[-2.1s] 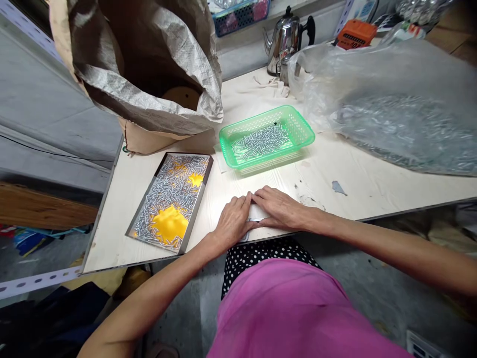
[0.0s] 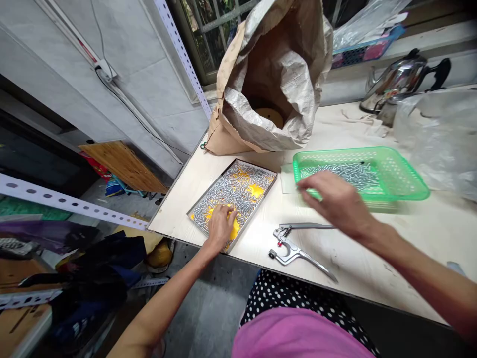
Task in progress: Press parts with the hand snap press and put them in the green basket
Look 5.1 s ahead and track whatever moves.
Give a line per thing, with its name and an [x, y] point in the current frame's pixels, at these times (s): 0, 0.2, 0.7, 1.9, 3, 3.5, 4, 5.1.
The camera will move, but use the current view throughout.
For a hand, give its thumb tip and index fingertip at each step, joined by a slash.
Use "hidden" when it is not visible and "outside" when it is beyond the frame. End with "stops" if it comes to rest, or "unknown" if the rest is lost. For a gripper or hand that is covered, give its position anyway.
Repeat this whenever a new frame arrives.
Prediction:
left hand: [235, 212]/[235, 213] [249, 217]/[250, 201] [220, 226]/[225, 222] [228, 212]/[229, 215] [213, 209]/[213, 211] [214, 219]/[213, 220] [219, 215]/[217, 216] [228, 206]/[227, 196]
right hand: [302, 191]/[296, 191] [327, 177]/[325, 168] [307, 262]/[301, 243] [288, 242]/[281, 234] [234, 206]/[230, 208] [234, 208]/[229, 208] [214, 210]/[215, 213] [244, 188]/[241, 192]

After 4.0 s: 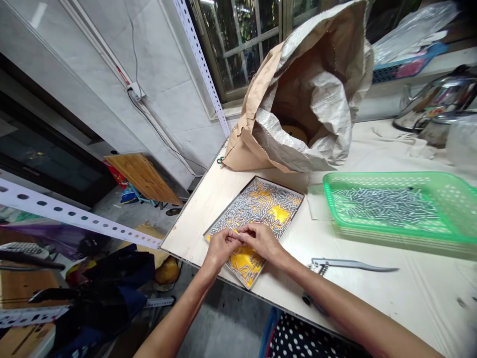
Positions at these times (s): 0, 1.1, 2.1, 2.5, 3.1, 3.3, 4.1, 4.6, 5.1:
left hand: [242, 240]/[239, 240] [250, 229]/[249, 216] [254, 231]/[253, 233] [242, 221]/[245, 223] [234, 233]/[236, 238] [235, 228]/[238, 230] [249, 222]/[248, 224] [245, 224]/[246, 223] [250, 221]/[246, 222]
right hand: [237, 235]/[237, 237] [267, 209]/[264, 212] [271, 217]/[263, 214] [271, 217]/[264, 215] [248, 232]/[248, 236] [252, 227]/[250, 231] [244, 222]/[248, 228] [242, 221]/[245, 225] [240, 216]/[247, 222]

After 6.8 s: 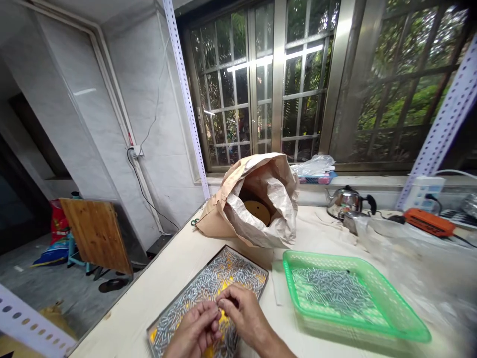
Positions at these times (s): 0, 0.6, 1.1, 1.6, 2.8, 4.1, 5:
small metal pin: [218, 304] outside outside outside hidden hidden hidden
left hand: [220, 304]/[216, 310] outside outside outside outside outside [241, 276]/[241, 279]
right hand: [220, 299]/[218, 307] outside outside outside outside outside outside

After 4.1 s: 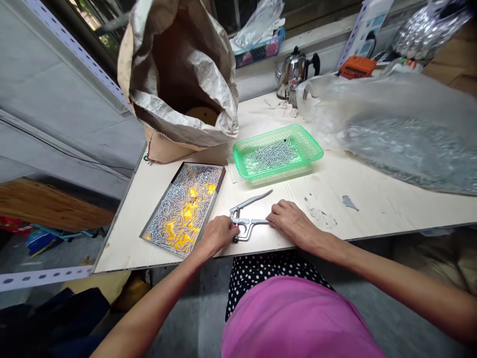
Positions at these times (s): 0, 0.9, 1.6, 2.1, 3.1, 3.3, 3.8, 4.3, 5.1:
silver hand snap press: [247, 216] [247, 216] [247, 216] [250, 215] [252, 220] [252, 221] [252, 223] [252, 224] [263, 213]
small metal pin: hidden hidden [190, 201] [239, 225] [244, 235] [245, 236] [246, 239] [246, 237] hidden
left hand: [236, 230]/[232, 236] [188, 179]/[191, 182] [188, 202]/[190, 205] [243, 224]/[237, 228] [252, 236]/[241, 243] [252, 238]/[243, 246] [253, 240]/[244, 247] [247, 231]/[242, 237] [268, 217]/[265, 208]
right hand: [270, 224]/[271, 225] [278, 222]/[277, 228] [275, 223]/[274, 226] [272, 220]/[272, 222] [274, 220]/[275, 225] [275, 223]/[275, 226] [271, 231]/[256, 201] [269, 226]/[265, 211] [273, 214]/[272, 208]

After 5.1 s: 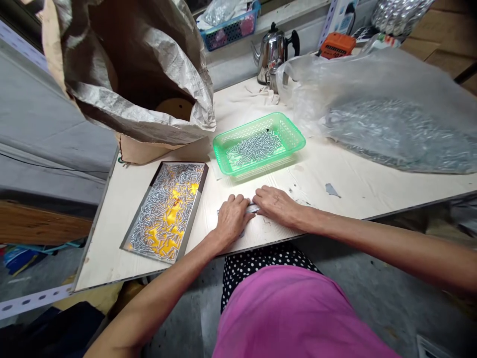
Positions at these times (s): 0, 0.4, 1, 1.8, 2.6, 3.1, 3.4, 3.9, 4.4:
silver hand snap press: [249, 210] [236, 212] [240, 211] [249, 213] [249, 213] [249, 213] [249, 213] [244, 208] [244, 208]
small metal pin: hidden hidden hidden hidden hidden hidden [180, 210] [234, 225] [236, 225]
left hand: [253, 215]/[249, 205] [226, 227]/[219, 233] [218, 227]/[220, 232] [215, 166]/[206, 152] [172, 205]/[174, 208] [164, 213]/[168, 218] [184, 212]/[184, 214] [238, 222]/[231, 228] [242, 226]/[230, 231]
right hand: [258, 211]/[257, 204] [256, 220]/[255, 214] [260, 213]/[262, 218] [270, 212]/[271, 216] [267, 215]/[269, 218] [266, 215]/[269, 217] [266, 213]/[270, 218] [267, 212]/[266, 216] [266, 211]/[266, 216]

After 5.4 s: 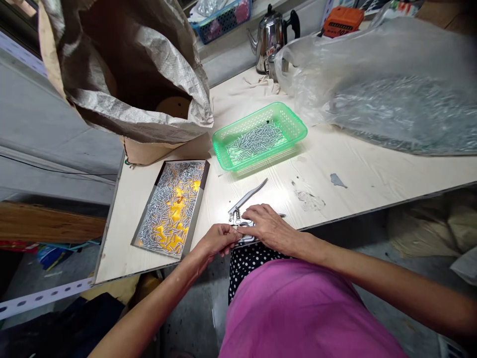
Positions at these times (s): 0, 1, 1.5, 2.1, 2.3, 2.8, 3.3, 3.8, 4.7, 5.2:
silver hand snap press: [244, 215] [247, 215] [247, 215] [259, 210] [261, 210] [251, 207] [244, 213] [248, 210] stops
small metal pin: hidden hidden hidden hidden hidden hidden hidden hidden [175, 202] [236, 222]
left hand: [247, 235]/[237, 241] [249, 233]/[238, 239] [247, 232]/[237, 240] [262, 220]/[260, 196] [265, 220]/[260, 203] [250, 214]/[243, 197] [233, 227]/[230, 231] [166, 158]/[167, 154] [175, 204]/[180, 206] [240, 220]/[234, 224]
right hand: [253, 231]/[239, 231] [266, 225]/[251, 189] [264, 219]/[257, 197] [270, 220]/[261, 197] [271, 213]/[269, 204] [270, 216]/[259, 188] [261, 216]/[255, 215] [265, 211]/[258, 210] [264, 212]/[258, 210] [266, 210]/[264, 212]

